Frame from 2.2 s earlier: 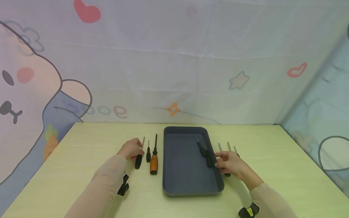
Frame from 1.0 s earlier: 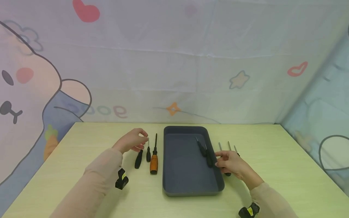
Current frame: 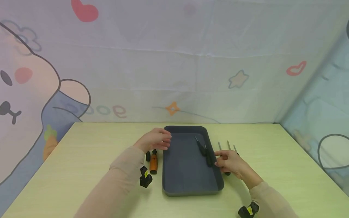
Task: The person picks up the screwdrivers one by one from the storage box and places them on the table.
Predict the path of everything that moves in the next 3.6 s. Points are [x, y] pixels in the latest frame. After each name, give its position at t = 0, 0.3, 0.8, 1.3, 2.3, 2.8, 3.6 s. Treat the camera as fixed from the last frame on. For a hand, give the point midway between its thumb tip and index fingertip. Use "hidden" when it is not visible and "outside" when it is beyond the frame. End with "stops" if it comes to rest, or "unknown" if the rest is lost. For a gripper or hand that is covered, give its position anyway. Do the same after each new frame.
short black-handled screwdriver: [201, 148] [201, 148] [201, 148] [201, 148] [202, 149] [203, 151] [188, 153]
left hand: [170, 134] [174, 135] [181, 138] [186, 140] [197, 145] [198, 145] [190, 148]

